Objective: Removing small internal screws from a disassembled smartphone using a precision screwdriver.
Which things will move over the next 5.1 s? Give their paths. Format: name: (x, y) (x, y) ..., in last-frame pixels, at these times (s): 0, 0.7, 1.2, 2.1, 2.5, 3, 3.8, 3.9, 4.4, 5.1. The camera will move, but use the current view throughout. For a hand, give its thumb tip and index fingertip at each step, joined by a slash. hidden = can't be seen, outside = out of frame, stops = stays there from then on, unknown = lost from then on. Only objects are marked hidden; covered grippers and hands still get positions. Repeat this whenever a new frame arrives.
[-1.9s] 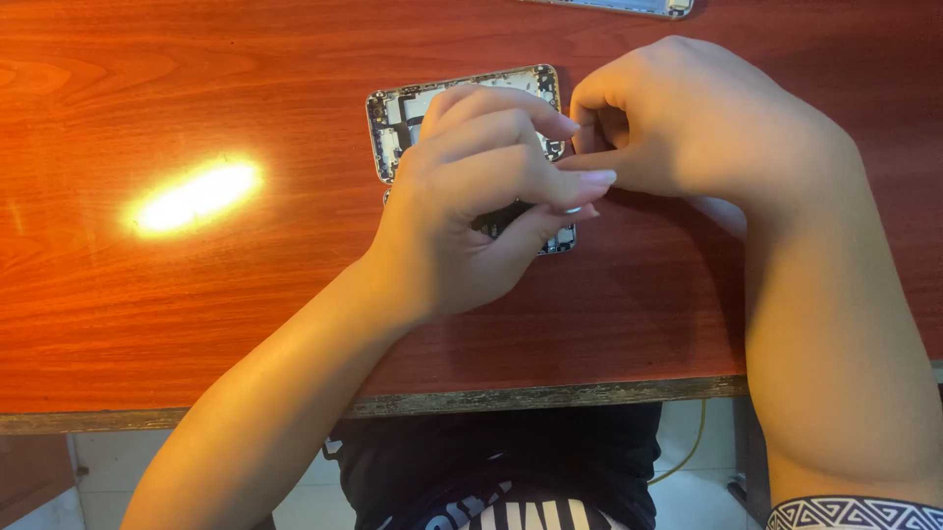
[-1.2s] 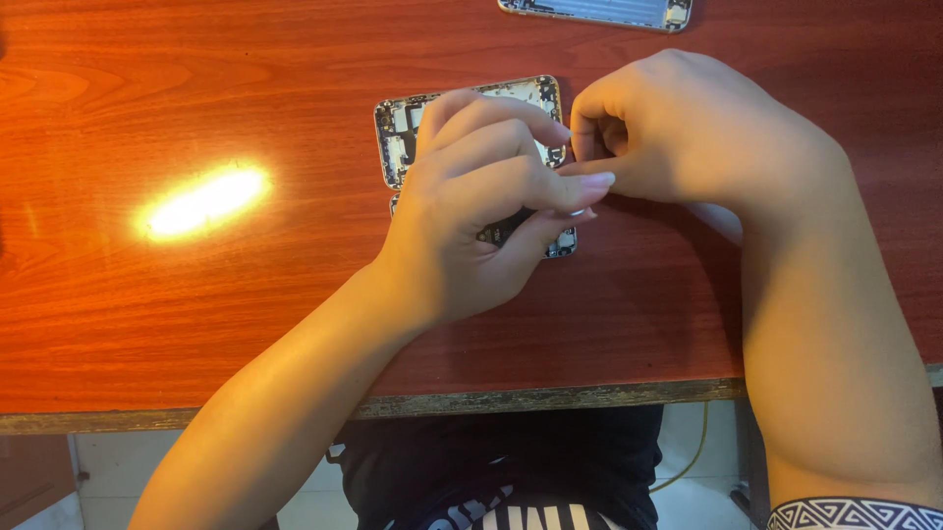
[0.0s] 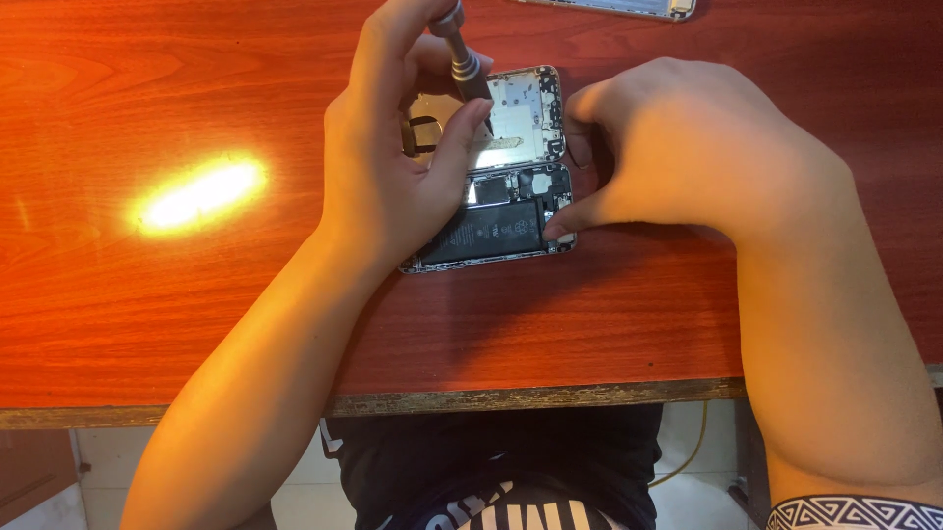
silver precision screwdriver: (467, 69) (472, 68) (477, 72) (454, 58) (423, 38) (418, 36) (412, 34) (411, 35) (428, 56) (426, 53)
left hand: (473, 102)/(446, 3) (481, 100)/(460, 7) (487, 111)/(467, 18) (468, 96)/(438, 6) (447, 60)/(365, 11) (446, 61)/(351, 9) (442, 64)/outside (444, 62)/outside (470, 86)/outside (469, 83)/outside
right hand: (558, 233)/(613, 184) (540, 221)/(620, 190) (546, 142)/(570, 143) (537, 140)/(541, 132) (510, 121)/(505, 114) (509, 115)/(524, 125) (525, 138)/(530, 93) (545, 124)/(559, 101) (500, 140)/(518, 129) (518, 145)/(529, 120)

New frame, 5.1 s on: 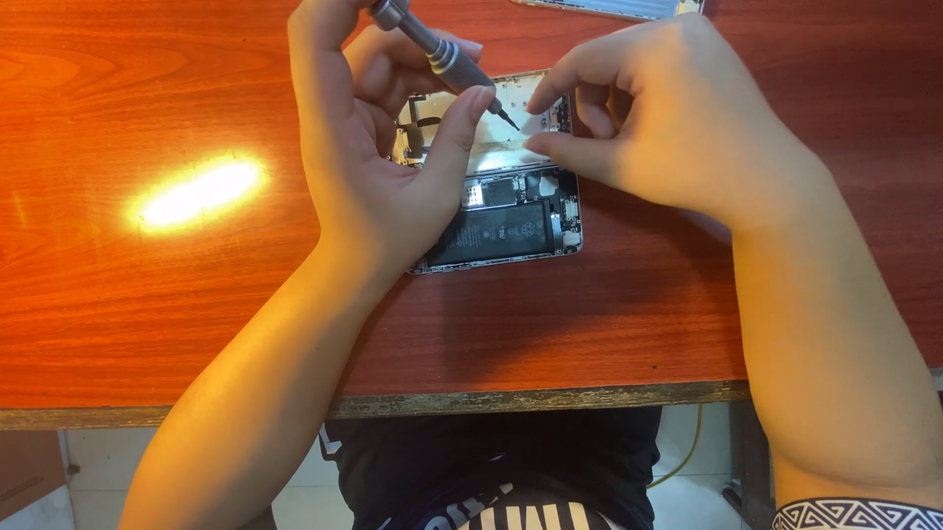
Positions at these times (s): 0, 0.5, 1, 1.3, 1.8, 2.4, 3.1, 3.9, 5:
silver precision screwdriver: (445, 57) (452, 61) (453, 61) (449, 94) (468, 114) (468, 110) (459, 94) (493, 129) (480, 122)
left hand: (485, 88)/outside (489, 94)/outside (490, 95)/outside (478, 122)/(429, 22) (489, 146)/(472, 47) (486, 135)/(470, 34) (492, 119)/(433, 16) (506, 141)/(506, 67) (493, 152)/(489, 63)
right hand: (529, 149)/(540, 125) (520, 149)/(538, 144) (534, 151)/(541, 143) (557, 166)/(596, 163) (554, 185)/(620, 181) (555, 183)/(618, 180) (504, 174)/(516, 177) (520, 179)/(541, 182) (555, 184)/(616, 181)

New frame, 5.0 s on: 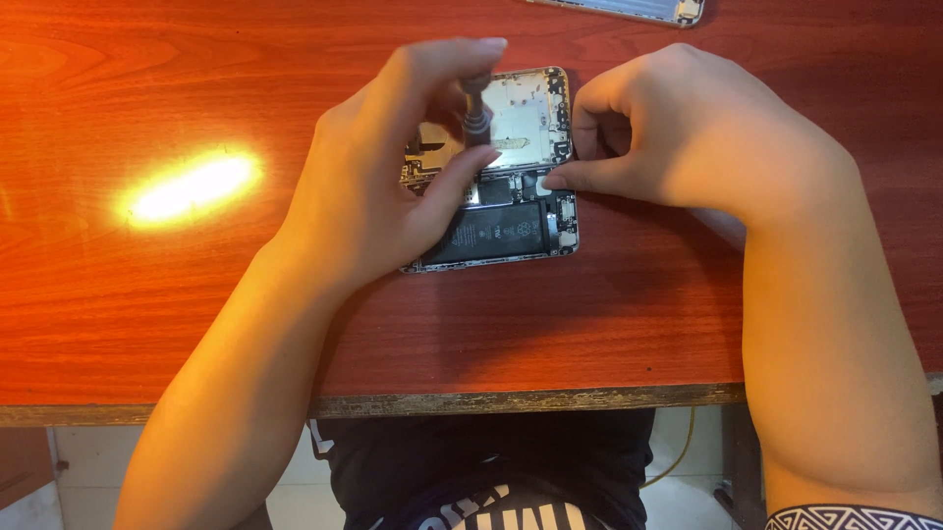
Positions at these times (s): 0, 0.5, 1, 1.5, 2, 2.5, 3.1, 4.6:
silver precision screwdriver: (476, 119) (482, 156) (484, 156) (498, 132) (483, 81) (484, 73) (488, 80) (481, 76)
left hand: (490, 150)/(486, 59) (489, 146)/(480, 158) (492, 148)/(484, 160) (476, 170)/(528, 77) (493, 115)/(468, 10) (495, 109)/(469, 11) (506, 112)/(467, 3) (504, 106)/(456, 0)
right hand: (552, 184)/(613, 181) (555, 181)/(609, 177) (555, 180)/(609, 176) (556, 185)/(602, 177) (552, 158)/(613, 169) (548, 148)/(592, 142) (530, 161)/(536, 149) (523, 156)/(539, 148)

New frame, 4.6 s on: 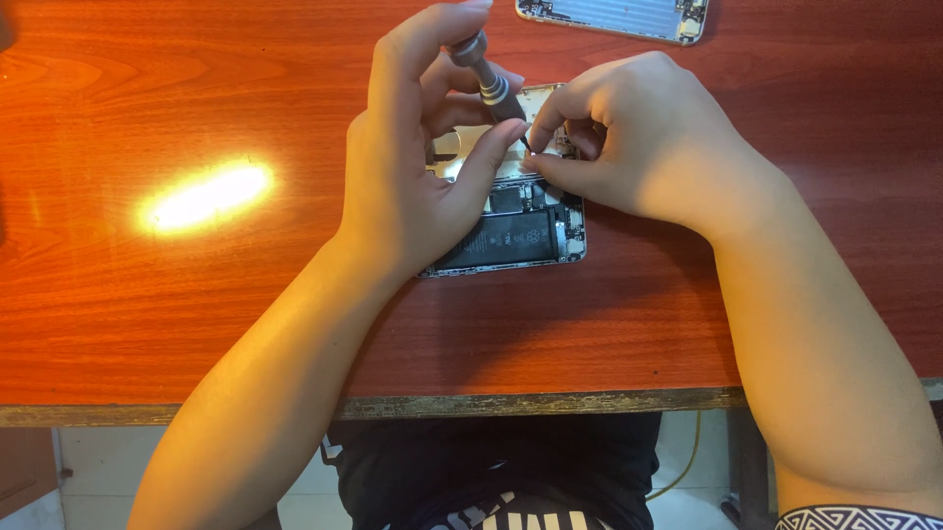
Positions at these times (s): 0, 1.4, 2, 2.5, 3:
silver precision screwdriver: (495, 91) (492, 91) (571, 208) (571, 216) (576, 228)
left hand: (515, 119)/(474, 23) (513, 123)/(471, 31) (581, 237)/(591, 164) (576, 243)/(596, 175) (582, 251)/(604, 193)
right hand: (532, 166)/(547, 158) (596, 104)/(588, 104) (590, 198)/(630, 191) (591, 201)/(635, 188) (608, 196)/(625, 192)

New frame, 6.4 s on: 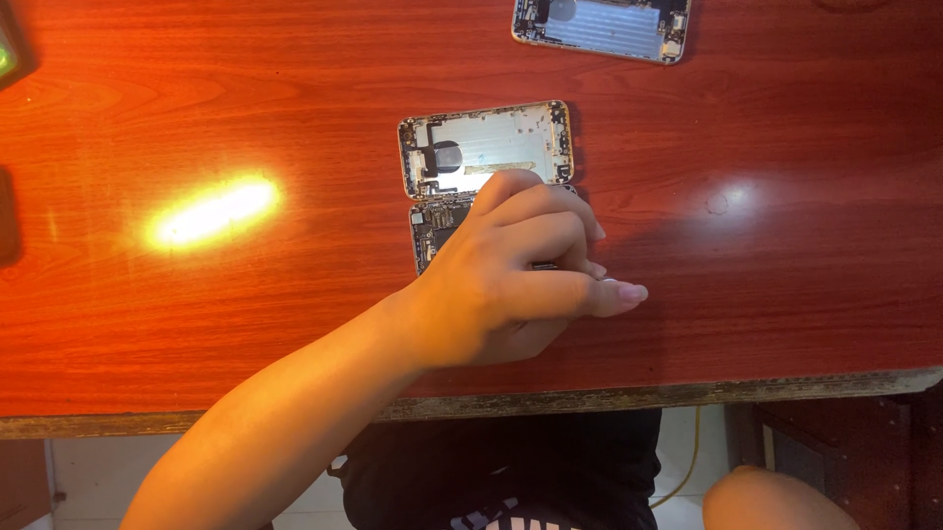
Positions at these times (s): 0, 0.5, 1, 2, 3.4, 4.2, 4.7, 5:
silver precision screwdriver: (551, 268) (549, 270) (545, 229) (537, 160) (476, 132) (494, 197) stops
left hand: (611, 263)/(630, 301) (605, 257)/(633, 302) (557, 262)/(633, 240) (550, 195)/(545, 106) (496, 164)/(475, 75) (473, 217)/(514, 176) (467, 224)/(506, 166) (484, 211)/(510, 159)

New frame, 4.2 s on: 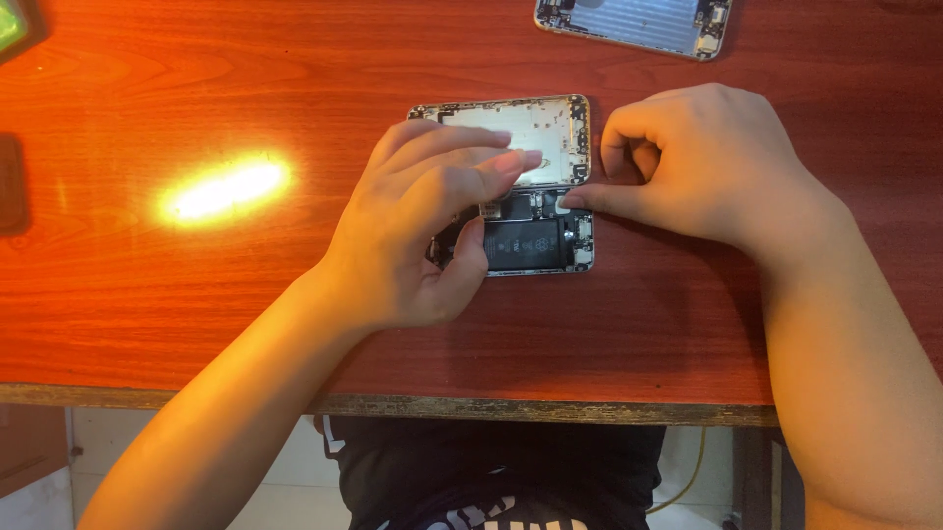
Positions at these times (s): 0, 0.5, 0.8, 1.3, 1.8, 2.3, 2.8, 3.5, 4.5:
silver precision screwdriver: (498, 193) (495, 191) (499, 188) (482, 162) (507, 153) (521, 158) (546, 200) (524, 165) (515, 152)
left hand: (475, 213)/(520, 172) (470, 220)/(513, 161) (489, 206)/(517, 154) (497, 188)/(448, 105) (517, 176)/(500, 100) (520, 183)/(522, 116) (498, 217)/(573, 169) (524, 179)/(527, 119) (520, 175)/(517, 103)
right hand: (563, 200)/(634, 185) (567, 202)/(637, 185) (565, 202)/(637, 186) (521, 219)/(525, 196) (592, 169)/(586, 160) (581, 197)/(589, 200) (568, 196)/(609, 198) (559, 184)/(569, 185) (560, 185)/(575, 189)

